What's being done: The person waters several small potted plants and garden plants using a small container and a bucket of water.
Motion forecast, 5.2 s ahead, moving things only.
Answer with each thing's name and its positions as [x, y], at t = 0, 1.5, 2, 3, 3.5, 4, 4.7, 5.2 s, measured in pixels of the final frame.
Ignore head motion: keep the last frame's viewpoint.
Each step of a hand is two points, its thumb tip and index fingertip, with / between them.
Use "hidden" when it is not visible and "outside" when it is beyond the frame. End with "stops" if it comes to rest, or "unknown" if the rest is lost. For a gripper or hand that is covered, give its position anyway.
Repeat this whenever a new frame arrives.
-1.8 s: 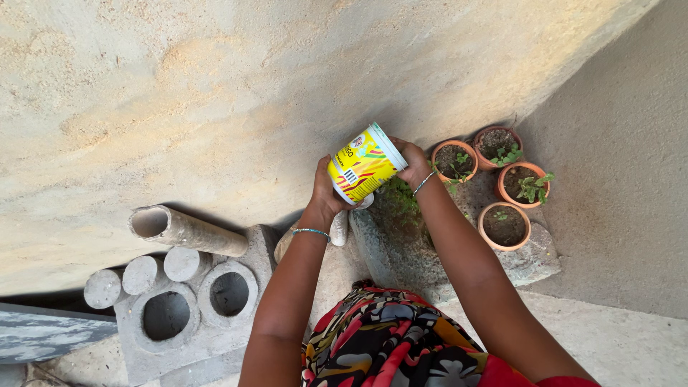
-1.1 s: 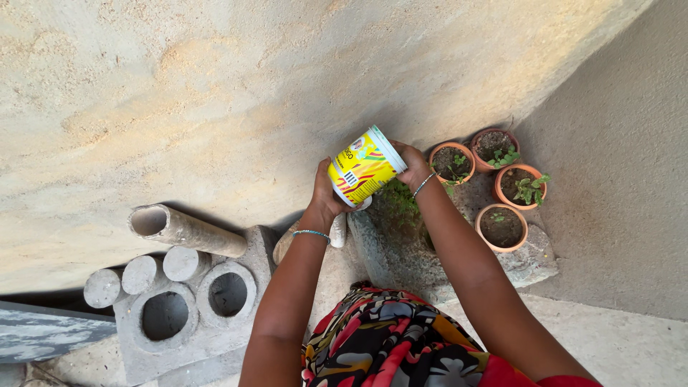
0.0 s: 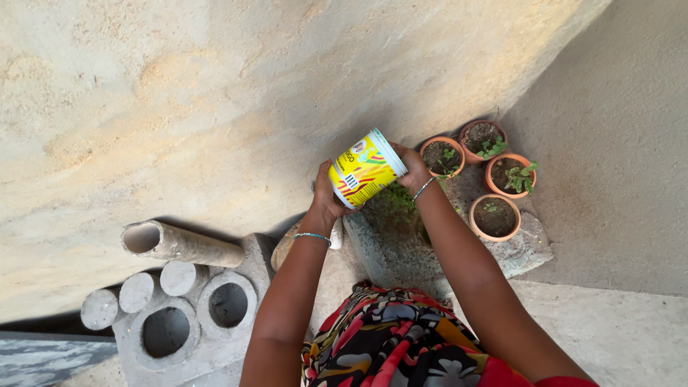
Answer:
small yellow paint container: [365, 170] [454, 133] [459, 127] [480, 112] [525, 94] [531, 91] stops
left hand: [327, 160]/[354, 167] [425, 114]/[448, 128] [428, 108]/[451, 122] [446, 98]/[472, 105] [504, 69]/[509, 90] [511, 66]/[513, 91] [522, 59]/[501, 84] [531, 59]/[495, 83]
right hand: [389, 148]/[378, 142] [478, 109]/[466, 108] [482, 104]/[475, 93] [526, 82]/[514, 71] [548, 79]/[533, 76] [552, 74]/[540, 71] [556, 78]/[543, 71] [554, 79]/[538, 72]

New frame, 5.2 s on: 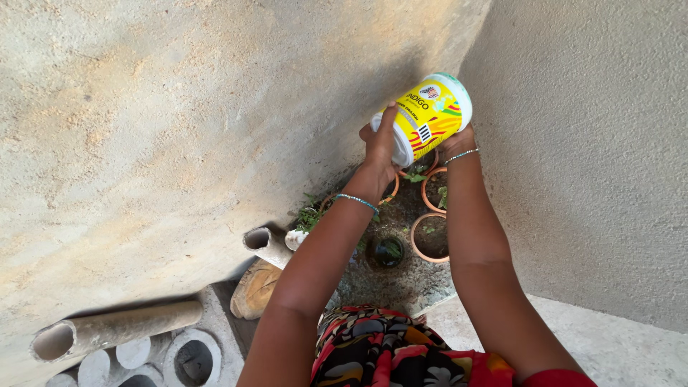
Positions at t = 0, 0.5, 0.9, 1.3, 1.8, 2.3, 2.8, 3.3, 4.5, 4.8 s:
small yellow paint container: [426, 118] [418, 115] [434, 149] [468, 155] [456, 165] [338, 286] outside outside outside outside
left hand: [394, 104]/[378, 123] [374, 113]/[389, 127] [402, 137]/[406, 146] [458, 138]/[418, 133] [445, 155]/[396, 151] [312, 298]/[309, 295] outside outside outside outside
right hand: [453, 97]/[435, 94] [465, 87]/[459, 82] [471, 121]/[457, 122] [479, 138]/[460, 135] [474, 156]/[468, 155] [469, 190]/[471, 186] outside outside outside outside

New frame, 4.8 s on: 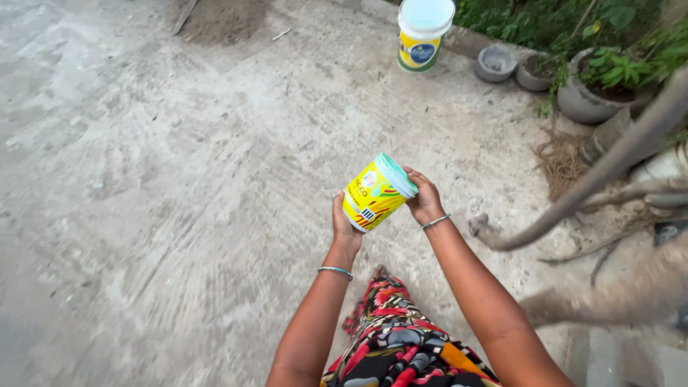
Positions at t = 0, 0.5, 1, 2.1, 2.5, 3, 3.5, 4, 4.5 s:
small yellow paint container: [377, 193] [384, 105] [387, 32] outside outside [432, 8] [426, 44] outside outside
left hand: [338, 192]/[361, 187] [350, 99]/[371, 99] [357, 22]/[376, 25] outside outside outside outside/[415, 0] outside outside
right hand: [410, 174]/[403, 167] [414, 93]/[408, 88] [417, 20]/[413, 17] outside outside [444, 4]/[445, 10] [435, 37]/[438, 40] outside outside

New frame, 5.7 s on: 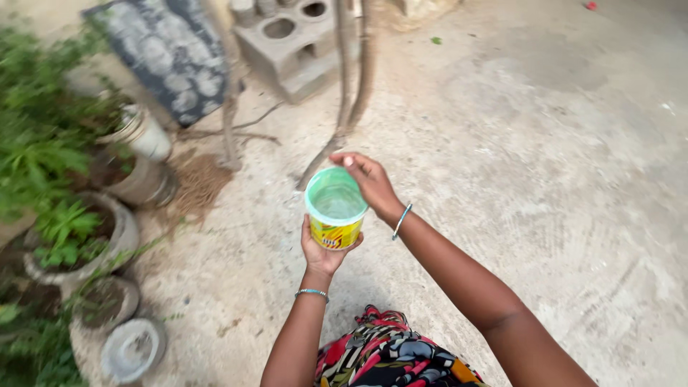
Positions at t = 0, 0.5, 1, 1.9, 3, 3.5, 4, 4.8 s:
small yellow paint container: [335, 209] [441, 135] [499, 53] outside outside outside outside outside
left hand: [305, 216]/[335, 204] [410, 132]/[441, 133] [472, 45]/[499, 50] outside outside outside outside outside
right hand: [347, 159]/[333, 160] [486, 78]/[468, 83] outside outside outside outside outside outside

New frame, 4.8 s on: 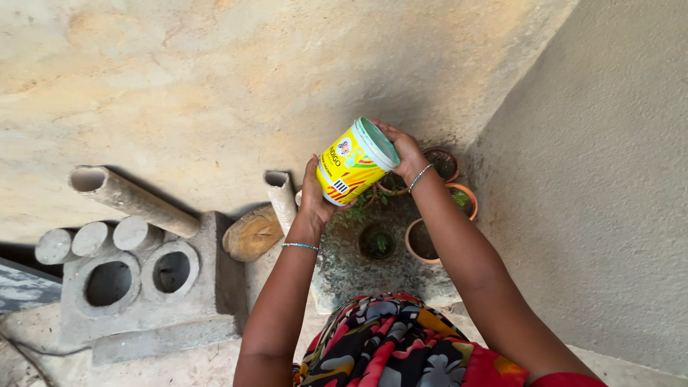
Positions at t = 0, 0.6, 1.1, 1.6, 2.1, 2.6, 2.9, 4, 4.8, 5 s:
small yellow paint container: [355, 162] [403, 145] [408, 130] [399, 129] [430, 128] [459, 121] [462, 122] [480, 165] [468, 170] [471, 172]
left hand: [312, 157]/[343, 160] [363, 137]/[395, 145] [369, 121]/[398, 128] [361, 121]/[390, 126] [394, 115]/[421, 125] [425, 102]/[448, 118] [428, 104]/[452, 120] [448, 143]/[473, 160] [434, 151]/[459, 169] [436, 152]/[461, 170]
right hand: [380, 126]/[369, 122] [430, 115]/[420, 108] [431, 98]/[421, 92] [419, 100]/[409, 91] [456, 101]/[446, 93] [486, 97]/[477, 89] [489, 97]/[479, 89] [509, 146]/[499, 136] [496, 149]/[486, 141] [497, 151]/[488, 140]

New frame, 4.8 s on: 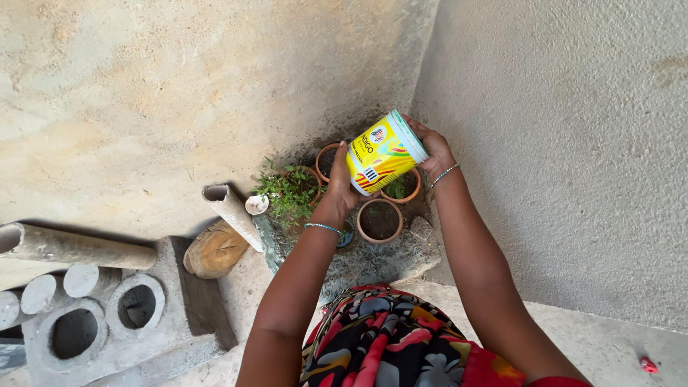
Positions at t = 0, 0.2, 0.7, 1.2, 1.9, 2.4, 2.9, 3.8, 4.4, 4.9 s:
small yellow paint container: [385, 153] [387, 154] [391, 159] [393, 167] [378, 198] [370, 205] [373, 204] [386, 186] [343, 141] [254, 183]
left hand: [342, 143]/[372, 154] [344, 144]/[373, 156] [348, 148]/[378, 160] [352, 156]/[381, 167] [339, 190]/[365, 197] [329, 193]/[353, 204] [331, 192]/[356, 204] [347, 176]/[367, 187] [296, 140]/[306, 146] [208, 209]/[237, 190]
right hand: [410, 125]/[401, 118] [411, 128]/[401, 118] [416, 133]/[406, 124] [419, 141]/[410, 133] [402, 168]/[391, 165] [396, 178]/[385, 173] [400, 178]/[389, 175] [412, 161]/[399, 159] [364, 107]/[353, 109] [261, 127]/[249, 121]

